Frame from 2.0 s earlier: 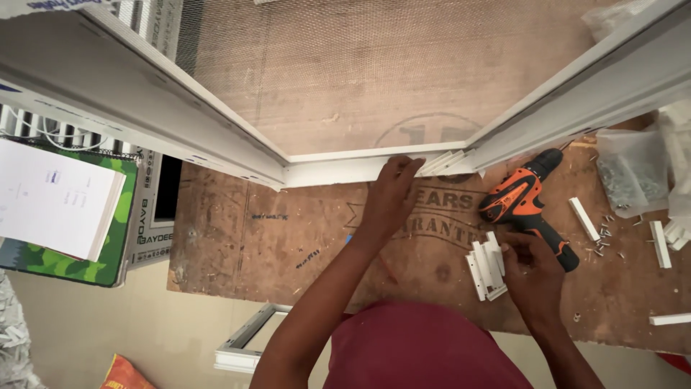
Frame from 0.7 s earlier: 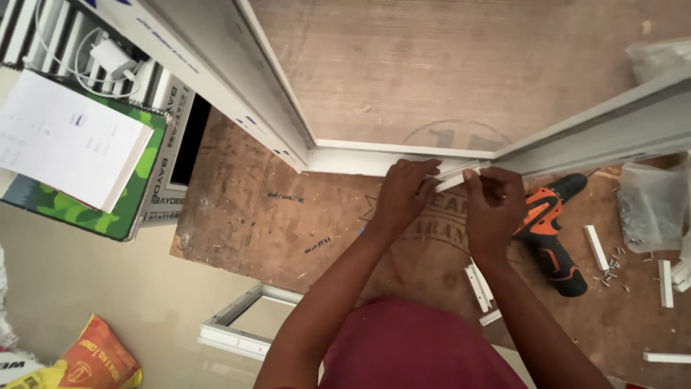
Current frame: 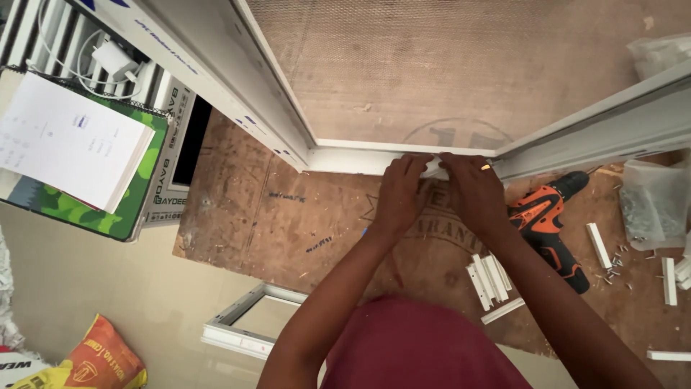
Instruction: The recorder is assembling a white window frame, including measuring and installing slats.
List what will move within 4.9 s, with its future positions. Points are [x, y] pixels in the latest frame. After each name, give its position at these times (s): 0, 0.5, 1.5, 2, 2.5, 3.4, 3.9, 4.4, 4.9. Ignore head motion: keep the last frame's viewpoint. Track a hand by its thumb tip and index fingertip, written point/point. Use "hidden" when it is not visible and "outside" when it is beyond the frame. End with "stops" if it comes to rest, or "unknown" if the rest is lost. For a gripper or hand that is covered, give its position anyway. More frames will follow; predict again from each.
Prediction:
short white plastic slat: [435, 165] [453, 168] [453, 168] hidden hidden hidden hidden hidden hidden
short white plastic slat: hidden [480, 265] [450, 230] [422, 169] [445, 164] [440, 167] [440, 167] hidden hidden
short white plastic slat: hidden hidden [435, 262] [435, 262] [435, 262] [433, 232] [420, 193] [430, 163] [424, 166]
left hand: [430, 183]/[431, 156] [429, 209]/[433, 190] [436, 245]/[439, 227] [397, 180]/[401, 171] [422, 185]/[431, 164] [437, 245]/[437, 219] [393, 200]/[395, 190] [413, 173]/[415, 165] [403, 197]/[403, 175]
right hand: [451, 172]/[443, 156] [467, 275]/[475, 241] [472, 226]/[476, 215] [472, 227]/[476, 213] [463, 247]/[465, 228] [434, 244]/[436, 231] [456, 212]/[448, 208] [484, 234]/[482, 228] [443, 275]/[457, 234]

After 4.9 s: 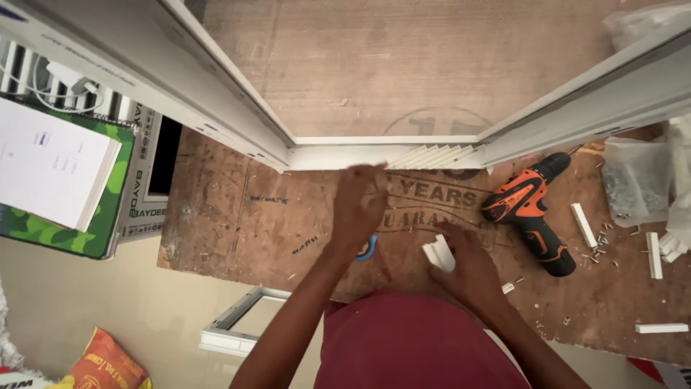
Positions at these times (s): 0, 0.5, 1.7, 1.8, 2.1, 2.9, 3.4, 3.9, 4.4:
short white plastic slat: hidden [404, 241] [340, 179] [343, 175] [354, 165] [394, 156] stops
short white plastic slat: [443, 252] [421, 247] [440, 239] [440, 238] [441, 238] [444, 238] [438, 232] [423, 221] [405, 203]
left hand: [386, 190]/[385, 169] [414, 229]/[409, 220] [356, 178]/[322, 158] [358, 178]/[329, 155] [356, 176]/[338, 154] [374, 168]/[377, 147] [372, 167]/[375, 149] [404, 240]/[410, 219] [381, 219]/[382, 207]
right hand: [432, 267]/[444, 225] [415, 246]/[421, 228] [441, 223]/[446, 212] [442, 223]/[447, 211] [442, 223]/[446, 213] [446, 222]/[450, 212] [442, 220]/[448, 207] [441, 204]/[450, 204] [429, 201]/[438, 203]

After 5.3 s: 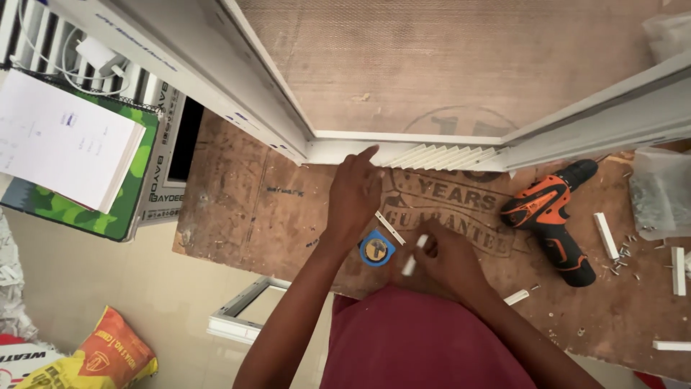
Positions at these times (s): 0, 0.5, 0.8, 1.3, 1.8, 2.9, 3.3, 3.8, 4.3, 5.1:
short white plastic slat: [415, 255] [421, 221] [399, 203] [376, 152] [391, 155] hidden hidden hidden hidden hidden
short white plastic slat: [390, 228] [390, 228] [390, 228] [390, 228] [383, 226] [365, 165] [355, 151] [377, 153] [380, 152] hidden
left hand: [380, 174]/[376, 147] [418, 232]/[420, 201] [383, 206]/[378, 193] [355, 161]/[350, 156] [374, 167]/[370, 156] [348, 183]/[350, 171] [341, 167]/[340, 158] [361, 168]/[365, 155] [377, 171]/[372, 155] [383, 166]/[380, 148]
right hand: [414, 251]/[420, 234] [423, 231]/[436, 200] [419, 230]/[427, 204] [398, 244]/[400, 220] [397, 245]/[397, 223] [431, 192]/[428, 180] [423, 172]/[429, 167] [415, 169]/[428, 165] [418, 170]/[428, 162] [446, 168]/[475, 149]

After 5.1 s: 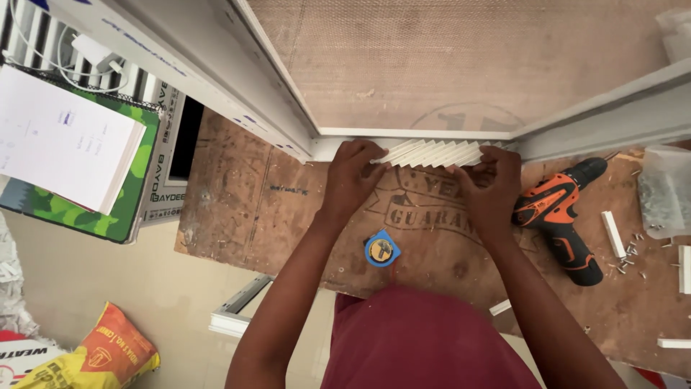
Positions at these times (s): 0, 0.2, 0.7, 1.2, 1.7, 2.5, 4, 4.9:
row of overlapping white slats: [432, 153] [433, 154] [438, 154] [443, 155] [447, 153] [446, 152] [443, 151] [437, 151]
right hand: [451, 170]/[481, 151] [452, 172]/[486, 146] [462, 179]/[516, 166] [458, 176]/[533, 157] [463, 170]/[521, 155] [453, 167]/[525, 151] [440, 179]/[463, 165] [426, 166]/[451, 155]

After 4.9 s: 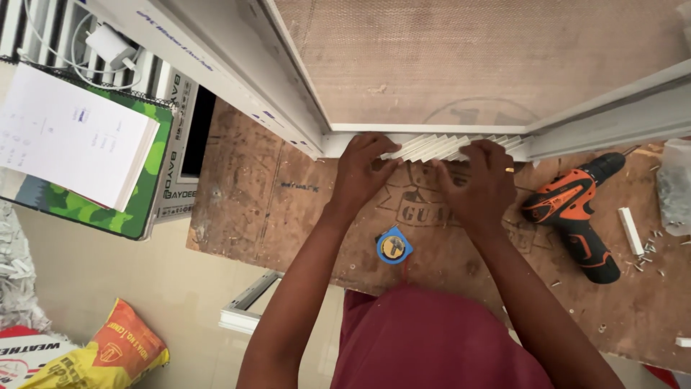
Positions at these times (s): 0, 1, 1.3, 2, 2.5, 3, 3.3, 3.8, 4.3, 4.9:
short white plastic slat: [683, 341] [683, 341] [683, 341] [683, 341] [683, 341] [683, 341] [683, 341] [683, 341] [683, 341] outside
left hand: [397, 163]/[396, 146] [398, 164]/[397, 144] [400, 164]/[397, 143] [399, 164]/[395, 145] [398, 162]/[396, 143] [397, 163]/[396, 143] [397, 162]/[397, 142] [397, 162]/[398, 143] [404, 165]/[400, 140] [408, 175]/[406, 139]
right hand: [437, 162]/[463, 151] [426, 162]/[464, 147] [424, 161]/[465, 147] [415, 162]/[452, 143] [417, 160]/[451, 147] [416, 160]/[449, 150] [417, 161]/[451, 150] [436, 186]/[463, 165] [548, 258]/[566, 250] outside

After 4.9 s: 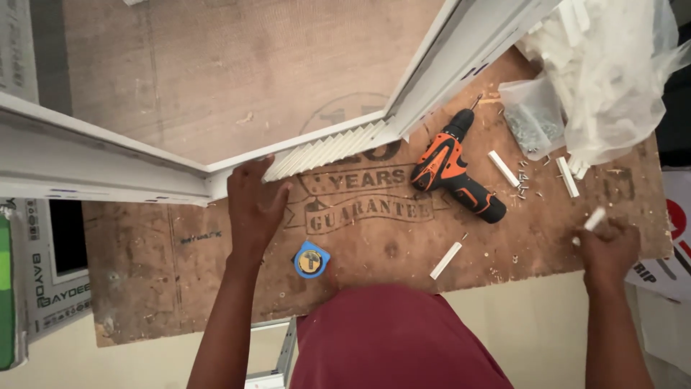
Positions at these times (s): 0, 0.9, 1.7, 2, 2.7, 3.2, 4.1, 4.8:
short white plastic slat: [591, 224] [547, 197] [501, 195] stops
bunch of white plastic slats: [578, 168] [577, 197] [444, 197] [338, 221] [315, 229] stops
short white plastic slat: hidden hidden hidden [341, 232] [337, 241] [277, 222] [246, 176] [249, 172]
left hand: [290, 189]/[270, 158] [276, 228]/[267, 212] [306, 244]/[300, 232] [313, 242]/[302, 220] [316, 248]/[313, 232] [264, 245]/[260, 233] [231, 200]/[229, 191] [235, 198]/[233, 187]
right hand: [577, 231]/[606, 220] [564, 216]/[585, 195] [450, 226]/[463, 197] [362, 244]/[361, 217] [357, 249]/[353, 236] [320, 212]/[310, 199] [281, 181]/[263, 167] [283, 180]/[265, 163]

